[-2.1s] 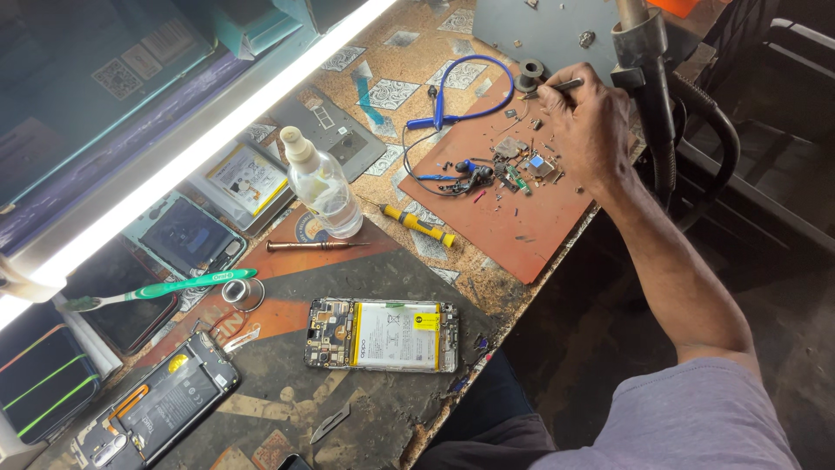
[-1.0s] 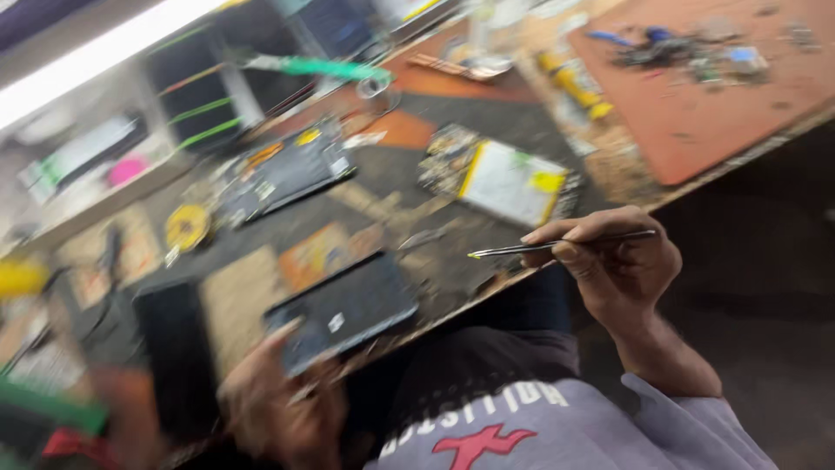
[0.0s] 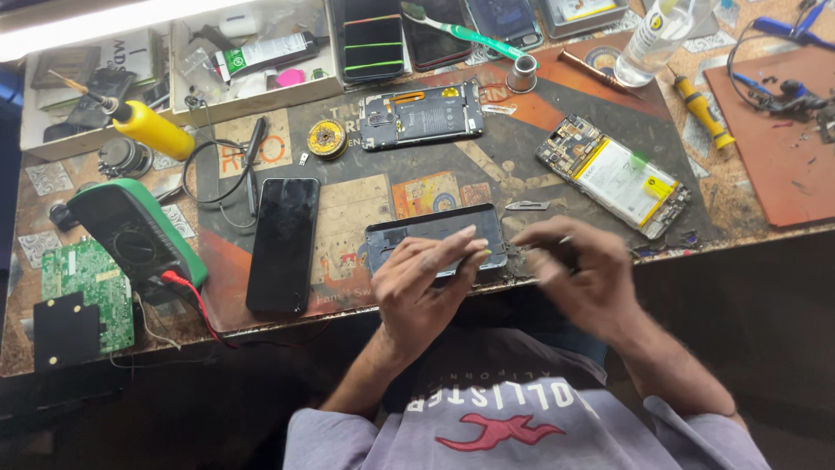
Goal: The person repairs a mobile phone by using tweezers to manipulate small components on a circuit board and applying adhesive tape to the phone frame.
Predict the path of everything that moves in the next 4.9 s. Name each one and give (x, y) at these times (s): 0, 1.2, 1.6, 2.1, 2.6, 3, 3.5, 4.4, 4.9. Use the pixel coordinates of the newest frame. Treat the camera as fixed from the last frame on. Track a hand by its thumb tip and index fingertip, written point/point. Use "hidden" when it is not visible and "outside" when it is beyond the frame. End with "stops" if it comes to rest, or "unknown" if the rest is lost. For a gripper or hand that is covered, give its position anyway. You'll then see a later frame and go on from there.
metal tweezers: (558, 245) (531, 267) (524, 276) (524, 292) (501, 313) (530, 147) (525, 128) (587, 169) (517, 180)
small yellow tape piece: (487, 253) (478, 272) (467, 274) (477, 289) (485, 233) (492, 190) (499, 138) stops
dark blue phone back cover: (434, 239) (434, 239) (434, 239) (434, 239) (434, 239) (430, 250) (421, 254) (429, 255) (419, 258)
left hand: (480, 256)/(466, 226) (455, 286)/(445, 262) (462, 279)/(452, 269) (465, 296)/(459, 283) (459, 313)/(449, 302) (411, 296)/(370, 244) (407, 292)/(363, 231) (412, 292)/(372, 251) (399, 285)/(366, 250)
right hand: (539, 254)/(529, 239) (488, 275)/(486, 264) (482, 275)/(477, 261) (486, 292)/(483, 281) (473, 311)/(472, 299) (526, 164)/(529, 149) (527, 149)/(518, 124) (579, 176)/(579, 163) (478, 159)/(463, 152)

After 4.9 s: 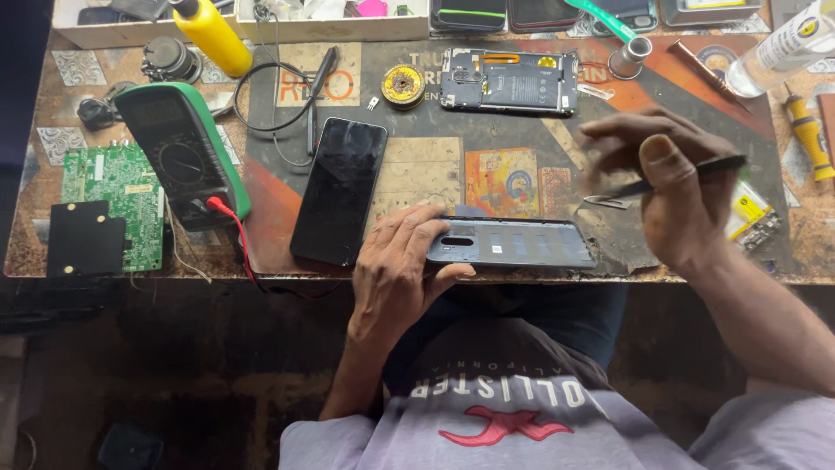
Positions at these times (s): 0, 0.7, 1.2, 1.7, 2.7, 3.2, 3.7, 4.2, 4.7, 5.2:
metal tweezers: (665, 180) (563, 192) (556, 189) (560, 188) (569, 180) (592, 173) (605, 210) (607, 212) (609, 214) (605, 220)
dark blue phone back cover: (511, 244) (514, 245) (516, 243) (517, 243) (518, 249) (509, 229) (508, 233) (498, 224) stops
left hand: (478, 268)/(443, 223) (476, 270)/(454, 229) (478, 267)/(454, 227) (478, 268)/(456, 226) (481, 275)/(457, 234) (480, 274)/(457, 217) (474, 274)/(444, 216) (419, 268)/(419, 251) (425, 262)/(420, 252) (430, 261)/(427, 248)
right hand: (634, 148)/(593, 136) (523, 212)/(513, 202) (522, 204)/(512, 201) (526, 203)/(517, 200) (531, 195)/(520, 191) (545, 185)/(542, 162) (562, 205)/(571, 178) (573, 205)/(582, 178) (579, 205)/(585, 180) (569, 204)/(573, 184)

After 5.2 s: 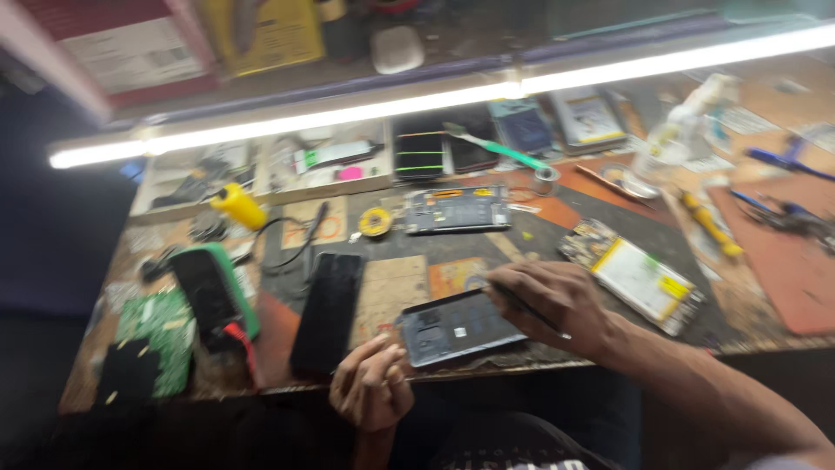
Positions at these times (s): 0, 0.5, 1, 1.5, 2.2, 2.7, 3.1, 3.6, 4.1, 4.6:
metal tweezers: (527, 308) (509, 306) (512, 311) (513, 304) (516, 301) (515, 299) stops
white earbud case: (397, 50) (397, 50) (397, 50) (396, 53) outside (391, 33) (405, 42) (394, 37) (382, 31) (382, 31)
left hand: (392, 359)/(391, 349) (384, 361)/(379, 354) (325, 295)/(304, 272) (408, 89)/(398, 32) outside (412, 54)/(403, 11) (417, 64)/(421, 25) (449, 50)/(442, 16) (462, 22)/(461, 8) outside

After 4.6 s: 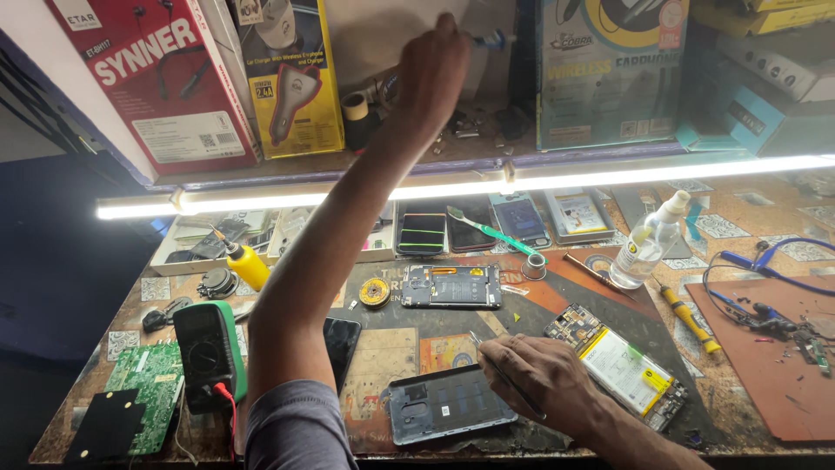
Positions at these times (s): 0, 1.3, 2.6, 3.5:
dark blue packet with white lettering: (488, 42) hidden (492, 100) (492, 100)
left hand: (453, 50)/(452, 49) (485, 74)/(478, 74) (453, 107)/(461, 108) (456, 85)/(451, 81)

